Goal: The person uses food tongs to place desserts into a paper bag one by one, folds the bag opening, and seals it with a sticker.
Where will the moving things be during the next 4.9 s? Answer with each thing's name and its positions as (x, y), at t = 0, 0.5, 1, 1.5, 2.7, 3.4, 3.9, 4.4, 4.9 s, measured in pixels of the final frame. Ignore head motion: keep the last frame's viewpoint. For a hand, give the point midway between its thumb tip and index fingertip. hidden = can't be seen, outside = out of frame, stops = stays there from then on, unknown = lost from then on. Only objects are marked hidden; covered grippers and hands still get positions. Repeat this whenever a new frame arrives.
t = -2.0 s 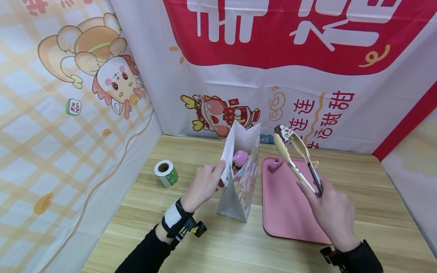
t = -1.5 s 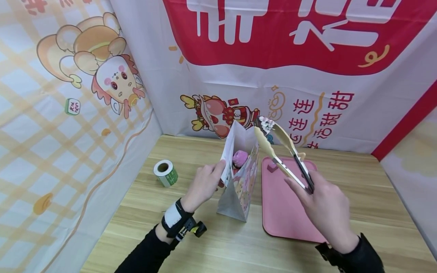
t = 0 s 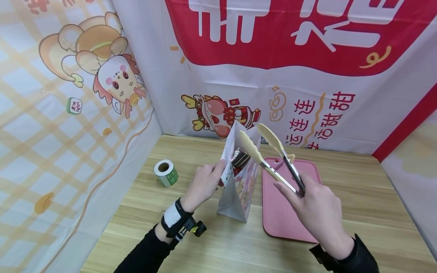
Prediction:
cream-tipped metal food tongs: (276, 162) (293, 162) (300, 171) (293, 181) (291, 183) (297, 177) (299, 162) (277, 161) (271, 164)
pink cake slice: (275, 164) (275, 164) (275, 164) (275, 164) (283, 163) (286, 151) (283, 127) (254, 126) (244, 162)
left hand: (222, 169) (220, 165) (219, 160) stops
right hand: (285, 190) (300, 190) (305, 192) (293, 200) (293, 201) (300, 199) (302, 188) (288, 192) (281, 193)

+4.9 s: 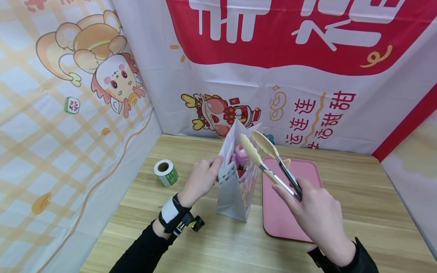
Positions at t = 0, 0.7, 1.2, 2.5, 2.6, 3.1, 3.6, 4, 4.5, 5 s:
cream-tipped metal food tongs: (272, 165) (303, 178) (306, 192) (301, 193) stops
cartoon-patterned paper bag: (238, 176) (239, 176) (239, 176) (242, 175) (243, 175) (241, 175) (236, 175) (229, 184) (231, 195) (232, 197)
left hand: (220, 161) (219, 165) (220, 163) (231, 172) (231, 171) (224, 170) (214, 166) (202, 171) (206, 173) (205, 178)
right hand: (283, 193) (305, 200) (303, 212) (305, 203) (304, 201) (297, 177) (267, 163) (251, 164) (255, 180) (261, 184)

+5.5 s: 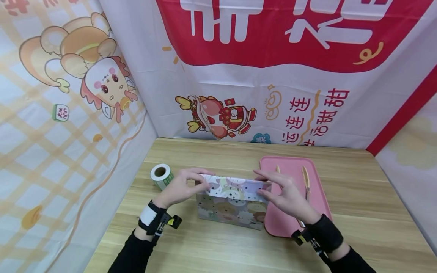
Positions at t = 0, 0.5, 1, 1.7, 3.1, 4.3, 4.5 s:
left hand: (206, 187) (236, 182) (239, 182) (221, 184) (213, 181) (218, 179) (209, 179)
right hand: (252, 183) (251, 188) (245, 188) (241, 188) (239, 185) (257, 184) (257, 185)

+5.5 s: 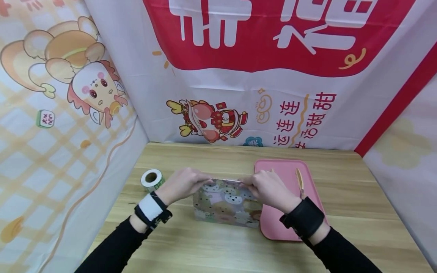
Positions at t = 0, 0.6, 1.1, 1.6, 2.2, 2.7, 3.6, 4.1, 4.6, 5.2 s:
roll of green stickers: (153, 180) (153, 180) (153, 180) (153, 180) (153, 180) (153, 180) (153, 180) (156, 181) (156, 182) (162, 186)
left hand: (209, 182) (200, 182) (227, 184) (207, 181) (201, 181) (199, 178) (178, 174) (151, 183) (151, 185) (156, 186)
right hand: (237, 186) (246, 187) (234, 187) (247, 183) (252, 186) (252, 184) (268, 183) (288, 192) (293, 201) (291, 202)

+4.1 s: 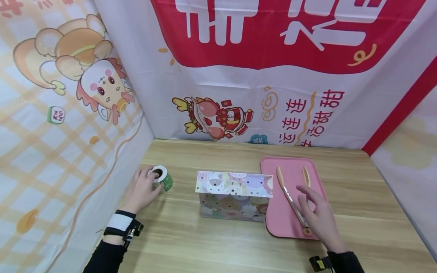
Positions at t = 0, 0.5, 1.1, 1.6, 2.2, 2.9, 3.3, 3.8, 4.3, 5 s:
roll of green stickers: (162, 177) (162, 179) (167, 182) (166, 165) (201, 166) (253, 180) (258, 185) (258, 188) (256, 188) (253, 186)
left hand: (157, 180) (156, 182) (161, 183) (161, 170) (197, 178) (249, 188) (249, 193) (251, 193) (257, 197) (256, 196)
right hand: (294, 190) (299, 199) (296, 201) (293, 190) (275, 183) (262, 182) (269, 179) (268, 184) (267, 190) (263, 190)

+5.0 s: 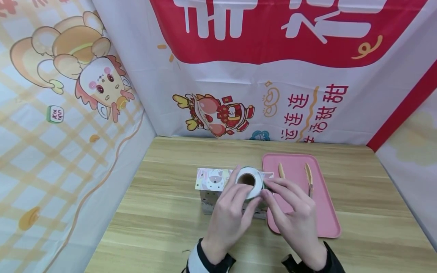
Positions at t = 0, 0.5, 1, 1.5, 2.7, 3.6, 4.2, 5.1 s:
roll of green stickers: (249, 183) (249, 183) (250, 183) (252, 183) (250, 185) (249, 184) (238, 183) (170, 169)
green and white sticker: hidden hidden hidden hidden (266, 189) (268, 191) (272, 192) (275, 191)
left hand: (254, 193) (254, 193) (255, 193) (257, 194) (253, 193) (252, 194) (238, 189) (170, 168)
right hand: (260, 186) (260, 187) (262, 186) (266, 186) (268, 188) (269, 193) (278, 194) (285, 190)

